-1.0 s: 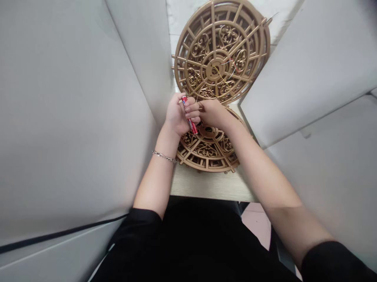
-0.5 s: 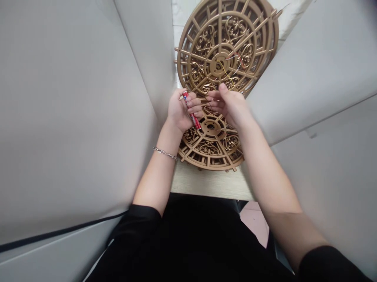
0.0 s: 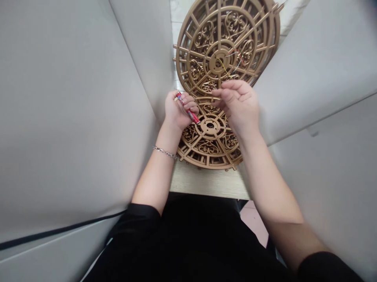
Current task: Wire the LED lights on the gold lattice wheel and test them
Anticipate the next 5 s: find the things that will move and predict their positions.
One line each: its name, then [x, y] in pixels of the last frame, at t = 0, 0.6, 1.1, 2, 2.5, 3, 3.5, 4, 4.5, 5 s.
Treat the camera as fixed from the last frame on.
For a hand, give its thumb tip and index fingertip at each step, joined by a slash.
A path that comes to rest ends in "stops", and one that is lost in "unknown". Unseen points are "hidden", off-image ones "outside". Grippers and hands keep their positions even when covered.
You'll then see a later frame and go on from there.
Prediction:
left hand: [182, 89]/[180, 99] [183, 90]/[183, 99] [186, 92]/[181, 100] [188, 93]/[183, 102] [189, 93]/[183, 102] [188, 93]/[183, 103] [188, 92]/[184, 102] [189, 92]/[183, 103] [190, 94]/[185, 103] [182, 92]/[179, 101]
right hand: [223, 89]/[222, 84] [195, 124]/[202, 130] [197, 125]/[201, 126] [194, 127]/[198, 129] [195, 127]/[200, 130] [195, 127]/[201, 129] [196, 127]/[202, 128] [197, 126]/[202, 128] [195, 128]/[206, 129] [217, 107]/[218, 116]

